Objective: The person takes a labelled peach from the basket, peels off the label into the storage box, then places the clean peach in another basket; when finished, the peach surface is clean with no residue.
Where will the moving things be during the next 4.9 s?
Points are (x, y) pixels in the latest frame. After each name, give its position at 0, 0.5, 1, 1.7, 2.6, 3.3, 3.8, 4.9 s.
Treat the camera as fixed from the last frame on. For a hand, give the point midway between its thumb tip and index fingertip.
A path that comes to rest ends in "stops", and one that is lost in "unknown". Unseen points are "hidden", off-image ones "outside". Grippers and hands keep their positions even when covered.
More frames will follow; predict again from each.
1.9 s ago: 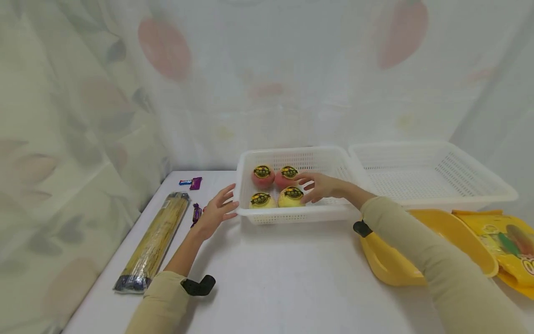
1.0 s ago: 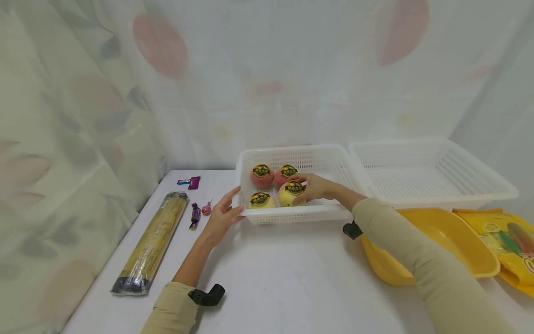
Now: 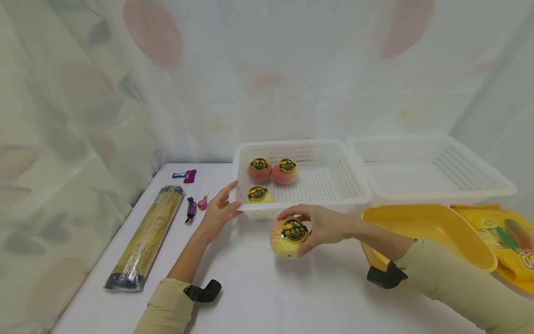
yellow peach with pink blush: (289, 238) (291, 256) stops
black and yellow sticker label: (294, 231) (295, 247) (296, 246) (294, 245) (292, 247) (364, 216) (379, 232) (377, 234)
left hand: (232, 191) (228, 187) (273, 209) (287, 248) stops
right hand: (282, 238) (284, 255) (284, 253) (292, 238) (293, 241) (366, 213) (379, 231) (363, 218)

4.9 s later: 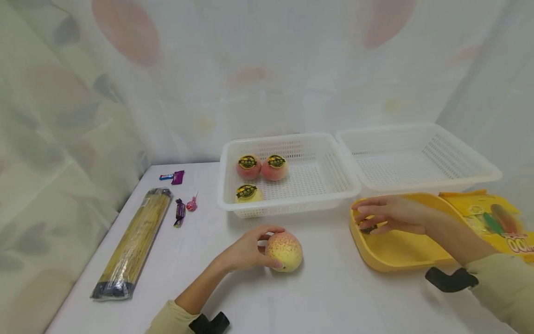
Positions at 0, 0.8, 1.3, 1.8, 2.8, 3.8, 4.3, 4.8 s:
yellow peach with pink blush: (284, 252) (283, 252) (283, 252) (282, 252) (323, 172) (370, 161) (366, 163) (362, 161)
left hand: (278, 249) (278, 249) (220, 191) stops
right hand: (353, 213) (276, 245) (276, 245) (276, 245) (322, 165) (370, 152) (365, 156) (365, 152)

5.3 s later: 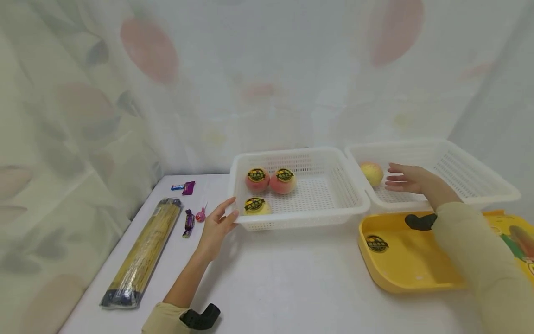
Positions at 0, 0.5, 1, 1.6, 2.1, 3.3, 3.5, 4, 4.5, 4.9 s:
pale yellow peach: (257, 208) (257, 208) (257, 208) (257, 208) (256, 206) (290, 251) (301, 274) stops
black and yellow sticker label: (255, 204) (255, 204) (255, 204) (255, 204) (255, 204) (292, 242) (301, 267) stops
left hand: (229, 205) (230, 204) (229, 204) (229, 204) (229, 204) (229, 204) (230, 204) (214, 193) (283, 245) (293, 267)
right hand: (383, 166) (366, 158) (306, 178) (257, 202) (248, 209) (282, 247) (291, 269) stops

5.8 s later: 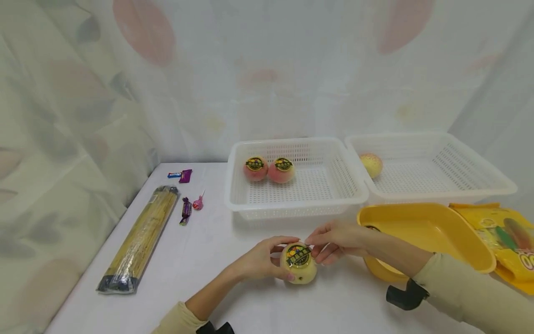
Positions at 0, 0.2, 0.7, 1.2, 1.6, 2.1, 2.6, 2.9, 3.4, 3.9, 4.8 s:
black and yellow sticker label: (298, 256) (298, 256) (299, 256) (315, 230) (360, 221) (383, 253) stops
left hand: (292, 260) (292, 260) (292, 261) (291, 261) (291, 261) (291, 261) (291, 261) (291, 261) (292, 261) (292, 262) (215, 189)
right hand: (302, 245) (300, 247) (299, 250) (317, 228) (363, 222) (384, 253) (384, 257) (383, 240) (338, 227) (289, 255) (290, 256)

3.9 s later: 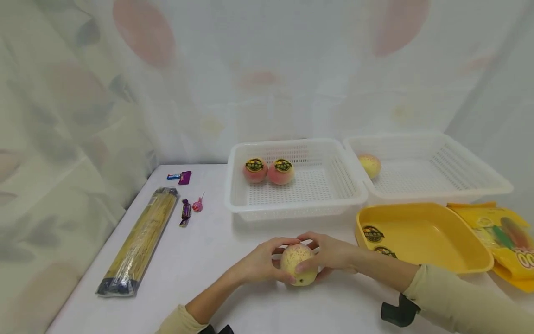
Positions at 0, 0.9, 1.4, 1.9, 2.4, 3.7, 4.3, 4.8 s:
pale yellow peach: (299, 265) (299, 265) (299, 265) (343, 175) (384, 173) (381, 183) stops
left hand: (292, 263) (216, 190) (227, 195) stops
right hand: (290, 256) (290, 257) (291, 255) (341, 170) (385, 165) (376, 179) (377, 180) (396, 152)

